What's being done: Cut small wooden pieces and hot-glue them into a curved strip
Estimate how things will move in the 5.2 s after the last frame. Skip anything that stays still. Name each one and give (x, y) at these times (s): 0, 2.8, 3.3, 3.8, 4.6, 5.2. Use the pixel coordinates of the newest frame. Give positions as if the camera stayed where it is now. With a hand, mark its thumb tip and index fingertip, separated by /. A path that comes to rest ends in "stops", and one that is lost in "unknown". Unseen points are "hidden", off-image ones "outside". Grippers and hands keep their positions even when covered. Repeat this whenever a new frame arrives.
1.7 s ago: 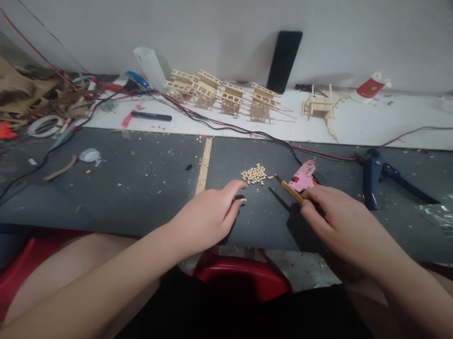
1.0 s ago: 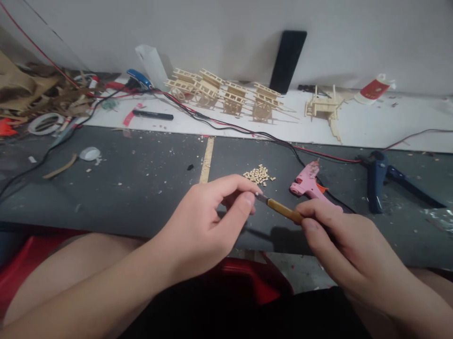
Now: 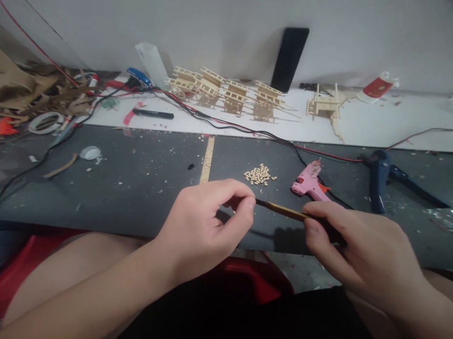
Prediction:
yellow craft knife: (294, 215) (305, 191) (304, 190) (288, 193) (285, 209) (286, 214)
curved wooden strip: hidden (234, 204) (234, 204) (234, 204) (241, 199) (249, 200)
right hand: (309, 217)/(302, 219) (322, 198)/(312, 196) (322, 199)/(311, 195) (298, 201)/(295, 202) (294, 217)/(293, 221) (305, 194)/(320, 188)

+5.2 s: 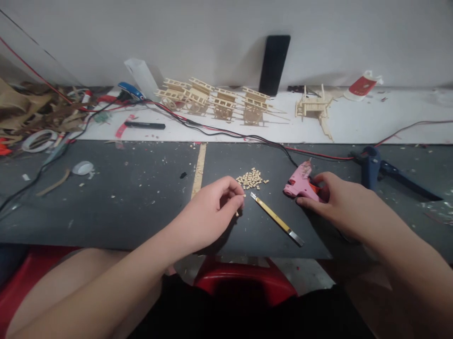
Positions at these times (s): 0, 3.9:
pink hot glue gun: (304, 185) (340, 217)
curved wooden strip: (239, 207) (266, 226)
left hand: (243, 196)/(242, 201) (267, 222)/(265, 224)
right hand: (298, 196)/(313, 189) (325, 236)/(334, 255)

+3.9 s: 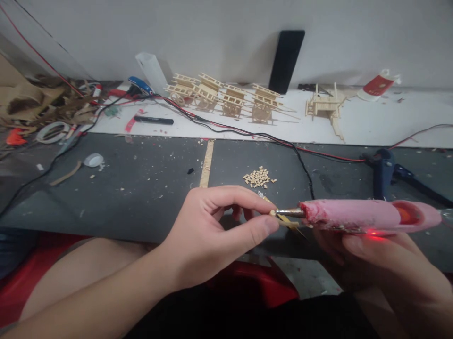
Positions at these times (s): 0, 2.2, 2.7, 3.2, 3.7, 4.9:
pink hot glue gun: (361, 217) hidden hidden (409, 158) (310, 183) (317, 188)
curved wooden strip: (282, 222) (282, 224) (281, 219) (234, 171) (224, 183) (233, 212)
left hand: (281, 219)/(280, 221) (279, 217)/(278, 221) (267, 216)/(280, 221) (226, 162)/(223, 161) (227, 167)/(227, 172) (245, 190)/(239, 192)

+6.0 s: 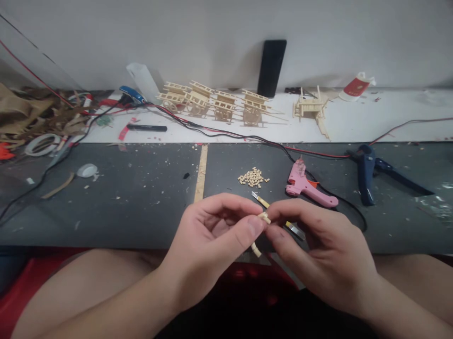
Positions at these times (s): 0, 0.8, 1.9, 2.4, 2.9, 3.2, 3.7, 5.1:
small wooden piece: (268, 220) (277, 234) (277, 238) stops
left hand: (270, 217)/(262, 214) (260, 234)/(269, 233) (267, 234)/(274, 237) (266, 234)/(273, 238) (268, 235)/(273, 240) (268, 237)/(273, 242) (265, 237)/(274, 243) (265, 234)/(276, 240)
right hand: (271, 220)/(265, 227) (279, 232)/(277, 238) (280, 235)/(276, 240) (281, 234)/(277, 241) (281, 236)/(277, 242) (281, 235)/(276, 242) (282, 235)/(276, 242) (283, 238)/(273, 241)

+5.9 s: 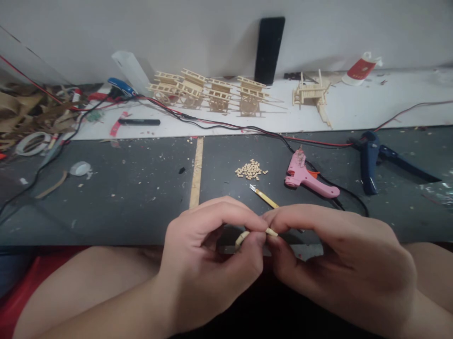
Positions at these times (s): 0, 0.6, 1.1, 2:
curved wooden strip: (247, 234) (259, 222) (241, 193) (245, 202)
small wooden piece: (273, 234) (276, 224) hidden hidden
left hand: (261, 230)/(272, 236) (263, 221)/(268, 220) (254, 191)/(238, 189) (254, 200)/(235, 200)
right hand: (279, 232)/(266, 236) (282, 224)/(276, 230) (274, 208)/(270, 207) (250, 215)/(254, 213)

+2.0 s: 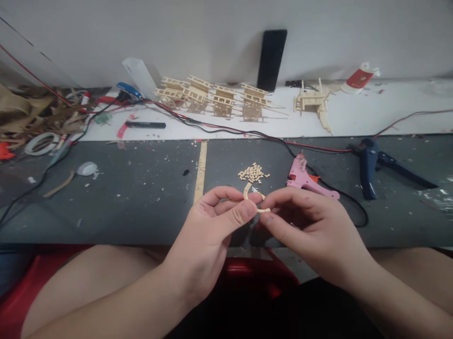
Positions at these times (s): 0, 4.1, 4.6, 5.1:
curved wooden strip: (250, 202) (262, 194) (263, 194) (268, 189)
right hand: (255, 215)/(258, 214) (265, 192)/(270, 203) (266, 192)/(270, 204) (270, 190)/(274, 199)

